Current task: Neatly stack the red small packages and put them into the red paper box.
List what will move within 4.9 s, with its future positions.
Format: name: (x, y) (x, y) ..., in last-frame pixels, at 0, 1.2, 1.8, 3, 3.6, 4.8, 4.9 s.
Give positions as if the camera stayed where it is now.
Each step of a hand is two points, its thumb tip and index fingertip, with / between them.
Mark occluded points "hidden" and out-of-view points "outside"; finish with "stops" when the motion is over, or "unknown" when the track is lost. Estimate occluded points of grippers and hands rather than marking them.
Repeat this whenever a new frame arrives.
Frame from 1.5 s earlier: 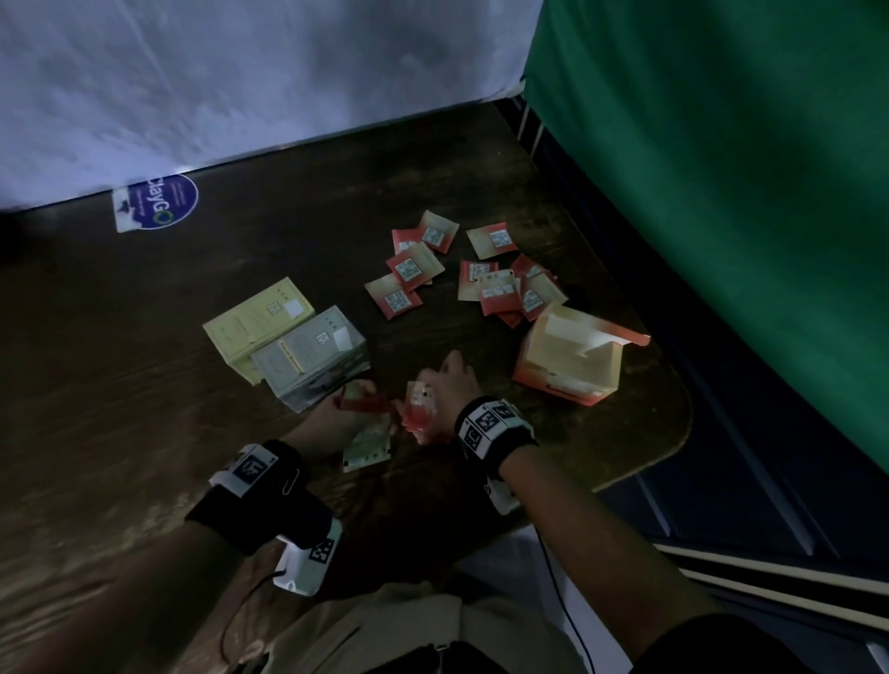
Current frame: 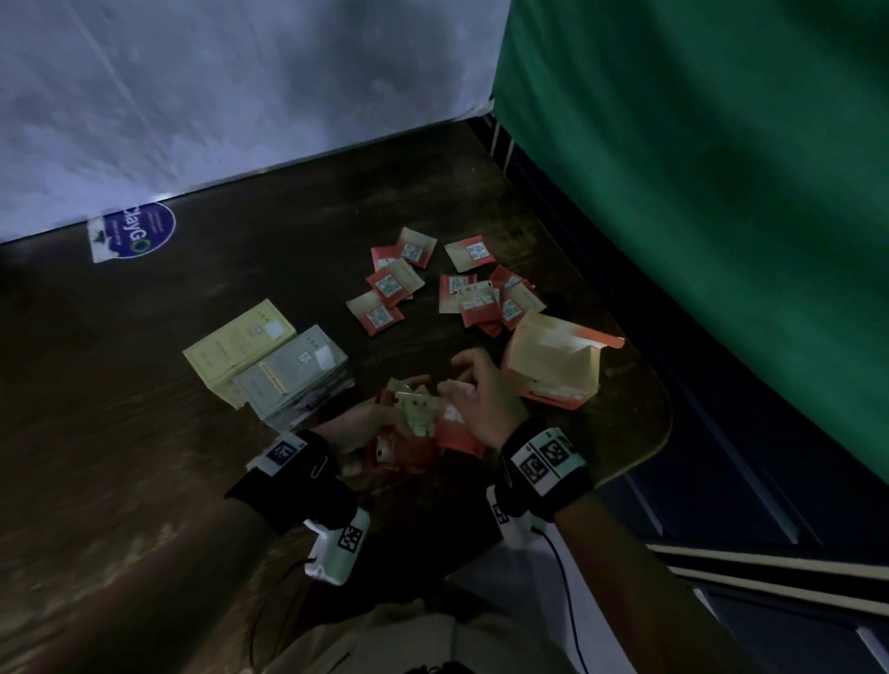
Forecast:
red paper box: (556, 361) (556, 361) (556, 361) (574, 365) (589, 373) (595, 354) (595, 354)
stack of red packets: (421, 424) (432, 425) (504, 393) (572, 370) (576, 382) (581, 374) (581, 374)
left hand: (418, 428)/(436, 399) (453, 370)/(467, 393) (516, 365)/(532, 373) (569, 415)/(541, 346) (569, 418)/(555, 360) (430, 397)/(425, 357) (431, 397)/(426, 358)
right hand: (439, 380)/(447, 364) (405, 467)/(440, 352) (479, 408)/(511, 350) (556, 379)/(563, 370) (580, 368)/(590, 375) (469, 309)/(491, 297) (465, 303)/(483, 301)

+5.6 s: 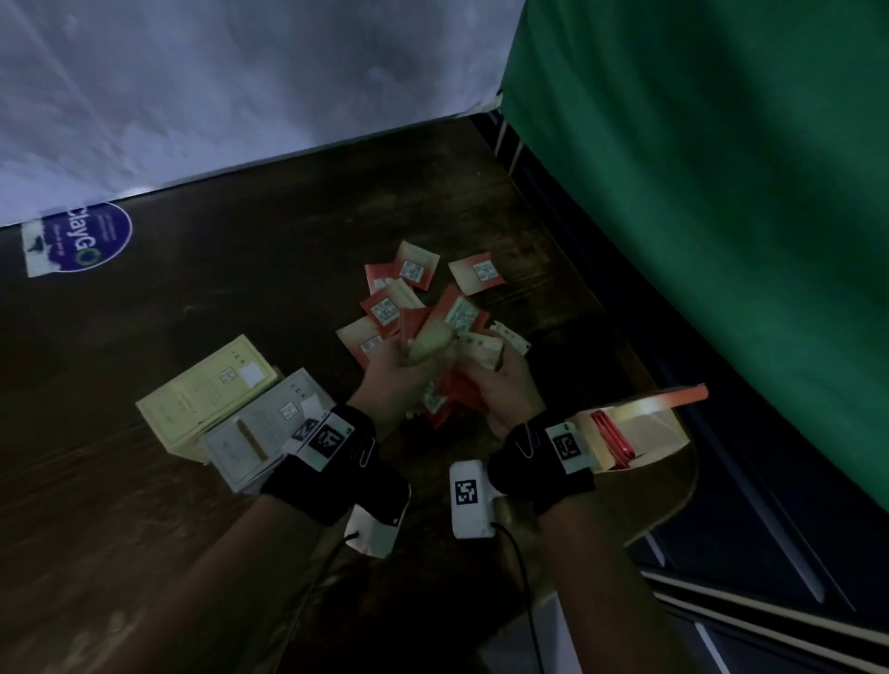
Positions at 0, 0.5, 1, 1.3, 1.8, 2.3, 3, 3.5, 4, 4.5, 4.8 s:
bunch of red packets: (456, 347) (464, 339) (463, 342) (459, 327) (461, 331) (452, 318) (441, 323) (432, 334) (436, 336) (411, 339) (384, 316)
red and tan packet: hidden hidden hidden hidden hidden hidden hidden (522, 337) (522, 337) (522, 337) (492, 342)
left hand: (448, 350)/(448, 345) (426, 336)/(422, 322) (452, 349)/(451, 328) (427, 301)/(436, 298) (423, 280)/(458, 315) (424, 309)/(428, 275) (431, 278)/(434, 272) (422, 271)/(435, 285) (443, 318)/(450, 310) (438, 319)/(440, 319) (404, 325)/(390, 278)
right hand: (450, 349)/(455, 332) (508, 318)/(511, 313) (480, 335)/(488, 325) (491, 333)/(488, 327) (491, 322)/(488, 314) (485, 311)/(483, 304) (450, 328)/(451, 323) (436, 351)/(442, 353) (445, 339)/(449, 362) (456, 310)/(445, 302) (481, 363)/(503, 319)

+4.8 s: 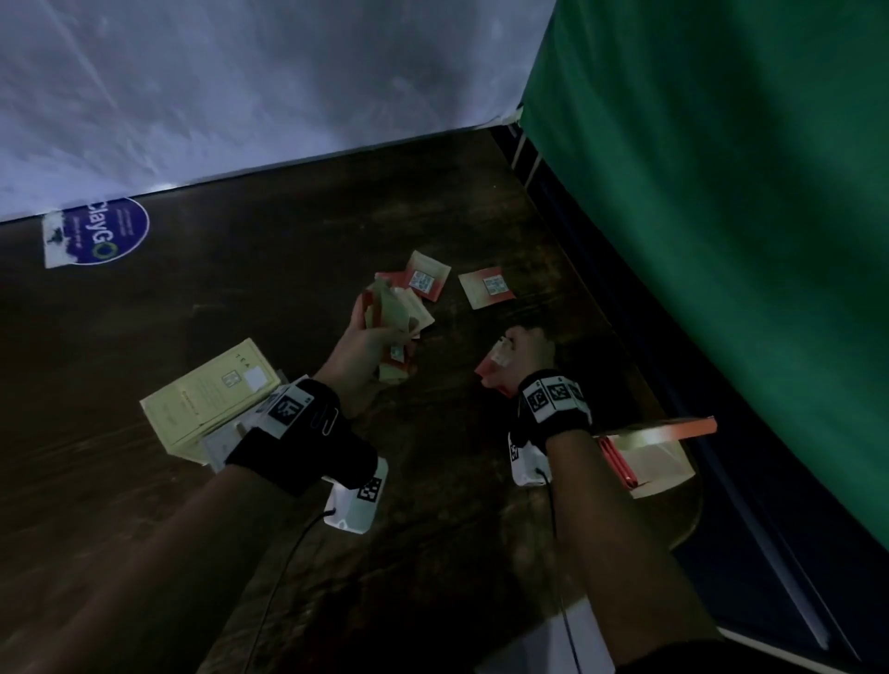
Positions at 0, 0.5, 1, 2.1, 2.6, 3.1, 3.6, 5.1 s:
bunch of red packets: (390, 328) (390, 314) (332, 303) (336, 324) (388, 345) (406, 386) (407, 342) (406, 363)
small bunch of red packets: (417, 285) (417, 285) (400, 292) (419, 347) (429, 360) (442, 402) (488, 338) (475, 366)
red and tan packet: (497, 360) (436, 333) hidden hidden hidden hidden hidden hidden
left hand: (410, 339)/(398, 290) (410, 300)/(382, 291) (347, 305)/(336, 274) (347, 320)/(337, 298) (400, 327)/(406, 301) (419, 362)/(432, 351) (419, 331)/(407, 294) (422, 336)/(401, 286)
right hand: (485, 378)/(510, 335) (445, 316)/(442, 309) (379, 309)/(411, 260) (424, 361)/(411, 339) (421, 352)/(424, 332) (415, 410)/(419, 382) (481, 341)/(481, 315) (429, 379)/(463, 365)

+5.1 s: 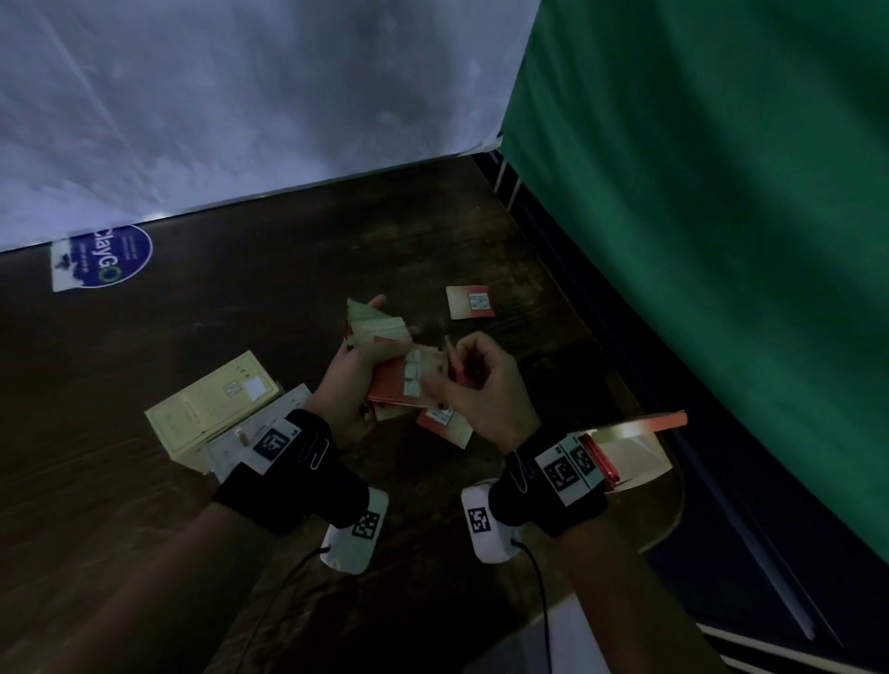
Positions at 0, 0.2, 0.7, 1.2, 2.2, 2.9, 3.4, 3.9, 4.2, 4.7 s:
bunch of red packets: (396, 366) (398, 370) (390, 365) (406, 390) (362, 368) (309, 336) (326, 339) (358, 343) (371, 340) (408, 385)
small bunch of red packets: (456, 360) (465, 361) (429, 386) hidden hidden hidden hidden hidden hidden hidden
red and tan packet: (469, 302) (469, 302) (469, 302) (469, 302) (469, 302) (469, 302) (469, 302) (460, 299) (425, 294) hidden
red and tan packet: (376, 360) (376, 360) (376, 360) (376, 360) (376, 360) (371, 357) (422, 290) hidden hidden hidden
red and tan packet: (446, 424) (446, 424) (446, 424) (447, 418) (449, 412) (383, 351) (432, 284) (463, 279) (447, 292) hidden
left hand: (411, 341)/(391, 296) (387, 316)/(401, 305) (397, 311)/(418, 321) (428, 353)/(442, 359) (385, 372)/(378, 320) (337, 324)/(311, 294) (350, 330)/(325, 298) (383, 336)/(359, 303) (401, 319)/(368, 287) (418, 353)/(424, 316)
right hand: (418, 380)/(448, 365) (420, 374)/(443, 351) (413, 376)/(418, 346) (382, 448)/(402, 326) (450, 420)/(469, 388) (371, 369)/(417, 343) (422, 300)/(438, 301) (449, 294)/(464, 293) (438, 297)/(437, 291) (420, 375)/(442, 322)

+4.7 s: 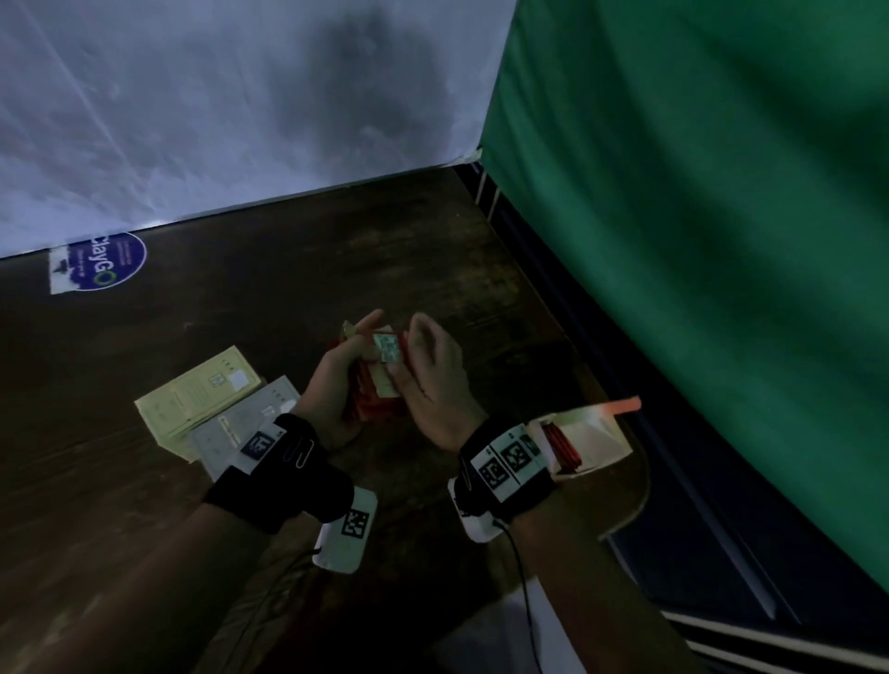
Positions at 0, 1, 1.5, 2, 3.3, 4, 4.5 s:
red paper box: (582, 441) (582, 441) (577, 428) (556, 419) (566, 428) (557, 436) (553, 452)
bunch of red packets: (376, 370) (557, 412) (664, 435) (594, 422) (597, 437) (585, 436) hidden
left hand: (384, 339)/(391, 307) (544, 341)/(597, 401) (573, 497)/(606, 450) (548, 469)/(588, 453) (572, 484)/(596, 430) (548, 485)/(589, 445) (521, 481)/(546, 422)
right hand: (387, 360)/(410, 313) (517, 410)/(550, 365) (643, 436)/(687, 429) (573, 421)/(600, 415) (618, 432)/(614, 426) (603, 441)/(597, 428) (592, 442)/(587, 416)

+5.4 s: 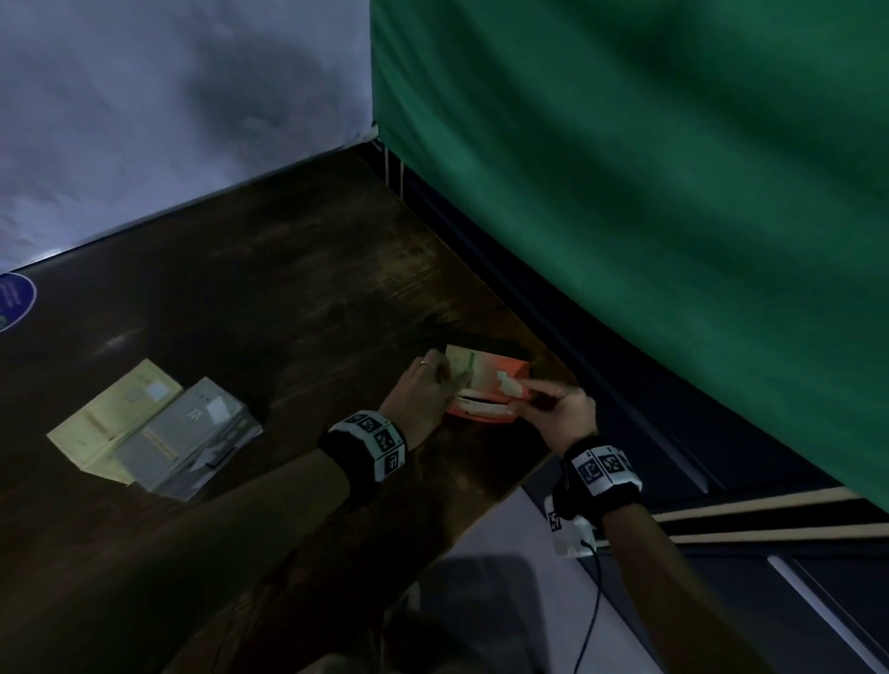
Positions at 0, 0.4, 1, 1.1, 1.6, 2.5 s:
red paper box: (486, 384) (487, 383) (490, 379) (489, 379) (493, 380) (410, 385)
left hand: (453, 393)/(461, 364) (446, 409)/(465, 395) (475, 388)/(478, 388) (470, 389)/(476, 389) (474, 399)/(482, 368) (432, 422)/(429, 356)
right hand: (509, 408)/(513, 384) (518, 407)/(513, 395) (501, 409)/(497, 396) (502, 407)/(498, 400) (508, 442)/(524, 406) (485, 467)/(492, 428)

